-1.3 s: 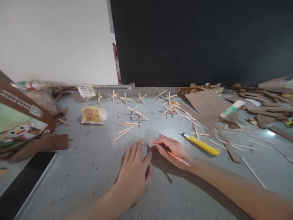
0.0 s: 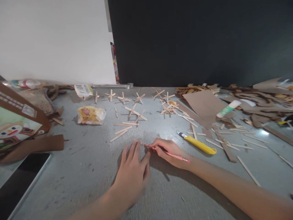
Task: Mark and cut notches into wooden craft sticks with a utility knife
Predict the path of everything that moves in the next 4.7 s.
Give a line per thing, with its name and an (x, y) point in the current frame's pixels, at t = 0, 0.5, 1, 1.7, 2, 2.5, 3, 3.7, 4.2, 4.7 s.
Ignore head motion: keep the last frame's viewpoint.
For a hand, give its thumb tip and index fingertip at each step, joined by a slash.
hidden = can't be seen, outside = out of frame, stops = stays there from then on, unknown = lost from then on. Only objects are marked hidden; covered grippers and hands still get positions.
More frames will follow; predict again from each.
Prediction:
pink pencil: (167, 153) (167, 153) (169, 152) (171, 152) (170, 151) (163, 149) (164, 151) (169, 147) (164, 155) (163, 157)
short wooden craft stick: (143, 145) (143, 145) (142, 144) (141, 143) (141, 143) (141, 143) (142, 149) (148, 140) (143, 152) hidden
left hand: (143, 163)/(150, 152) (143, 164)/(150, 152) (142, 163)/(149, 151) (140, 161)/(145, 145) (126, 145)/(129, 134) (125, 146)/(129, 136) (125, 146)/(129, 136) (136, 147)/(137, 140) (146, 150)/(148, 156) (151, 158)/(151, 163)
right hand: (155, 148)/(150, 151) (154, 147)/(150, 151) (156, 144)/(150, 146) (157, 142)/(151, 144) (157, 142)/(151, 144) (153, 147)/(150, 146) (151, 147)/(150, 149) (159, 141)/(157, 143) (157, 151)/(151, 152) (157, 154)/(152, 158)

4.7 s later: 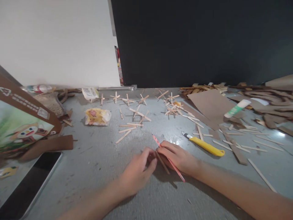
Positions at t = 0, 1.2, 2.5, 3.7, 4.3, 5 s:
pink pencil: (168, 158) (185, 172) stops
yellow utility knife: (204, 145) (197, 139) (184, 150) (184, 148) (184, 159) (180, 159)
short wooden craft stick: hidden hidden (158, 138) (157, 146) (157, 151) (160, 144)
left hand: (156, 158)/(156, 163) (151, 158)/(153, 162) (159, 144)/(155, 133) (158, 156)/(158, 145) (156, 157)/(161, 145) (164, 155)/(160, 143)
right hand: (161, 154)/(157, 158) (194, 141)/(190, 133) (178, 146)/(170, 138) (180, 147)/(173, 134) (180, 156)/(167, 144) (178, 157)/(166, 151)

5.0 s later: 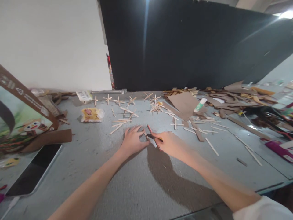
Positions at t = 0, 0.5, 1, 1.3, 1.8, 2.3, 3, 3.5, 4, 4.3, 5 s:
yellow utility knife: (157, 139) (152, 134) (149, 135) (148, 134) (149, 137) (149, 136) (147, 136) (148, 137) (151, 138) (149, 138) (147, 134)
short wooden craft stick: (146, 135) (147, 135) (146, 134) (146, 134) (145, 135) (141, 131) (136, 127) stops
left hand: (149, 142)/(146, 134) (150, 142)/(147, 133) (149, 142)/(147, 133) (149, 142)/(147, 134) (149, 142)/(146, 132) (138, 135)/(138, 122) (141, 132)/(139, 124) (143, 133)/(143, 127) stops
right hand: (158, 140)/(150, 139) (154, 136)/(154, 139) (153, 139)/(150, 137) (151, 137)/(149, 136) (153, 140)/(150, 139) (153, 137)/(150, 137) (148, 139)/(142, 131) (150, 140)/(144, 134) (151, 139)/(145, 133) (151, 139)/(145, 133) (148, 136)/(145, 138)

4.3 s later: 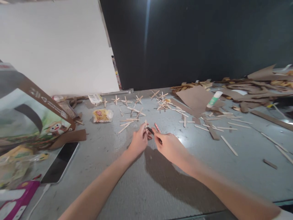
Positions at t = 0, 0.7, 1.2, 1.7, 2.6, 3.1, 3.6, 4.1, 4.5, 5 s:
yellow utility knife: (156, 136) (153, 132) (148, 129) (147, 128) (147, 132) (150, 130) (149, 128) (148, 130) (148, 133) (152, 131)
short wooden craft stick: (146, 126) (144, 126) (141, 125) (140, 125) (140, 125) (141, 124) (141, 124) (141, 124) (141, 124) (143, 124)
right hand: (157, 137)/(152, 131) (155, 134)/(152, 136) (151, 132)/(150, 135) (150, 131)/(149, 135) (149, 135)/(146, 130) (150, 133)/(147, 133) (149, 131)/(149, 136) (148, 133)/(146, 133) (149, 136)/(146, 128) (151, 132)/(148, 131)

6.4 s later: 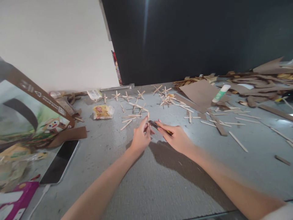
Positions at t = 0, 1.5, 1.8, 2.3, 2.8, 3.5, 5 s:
yellow utility knife: (162, 129) (163, 129) (163, 130) (163, 130) (161, 131) (157, 131) (155, 131)
left hand: (152, 126)/(151, 117) (151, 126)/(152, 118) (150, 127)/(152, 118) (149, 127)/(153, 116) (148, 127)/(152, 116) (145, 126)/(150, 117) (144, 127)/(148, 117)
right hand: (159, 130)/(154, 124) (160, 130)/(154, 125) (160, 131)/(154, 125) (160, 131)/(154, 125) (158, 131)/(152, 126) (156, 135)/(152, 137) (158, 136)/(153, 130)

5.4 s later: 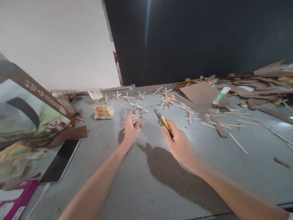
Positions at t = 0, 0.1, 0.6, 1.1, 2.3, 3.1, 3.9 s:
yellow utility knife: (165, 124) (169, 121) (164, 123) (164, 124) (164, 124) (162, 127) (171, 133)
short wooden craft stick: (136, 117) (144, 117) (150, 129) (151, 130) (152, 128) (153, 133) (156, 135)
left hand: (139, 122)/(134, 111) (148, 127)/(145, 117) (157, 130)/(154, 132) (151, 121)/(153, 131) (150, 120)/(150, 131) (151, 132)/(150, 128) (152, 132)/(146, 123)
right hand: (163, 127)/(160, 127) (163, 124)/(163, 126) (158, 125)/(166, 134) (157, 126)/(165, 135) (158, 126)/(166, 136) (161, 131)/(164, 135) (170, 135)/(165, 136)

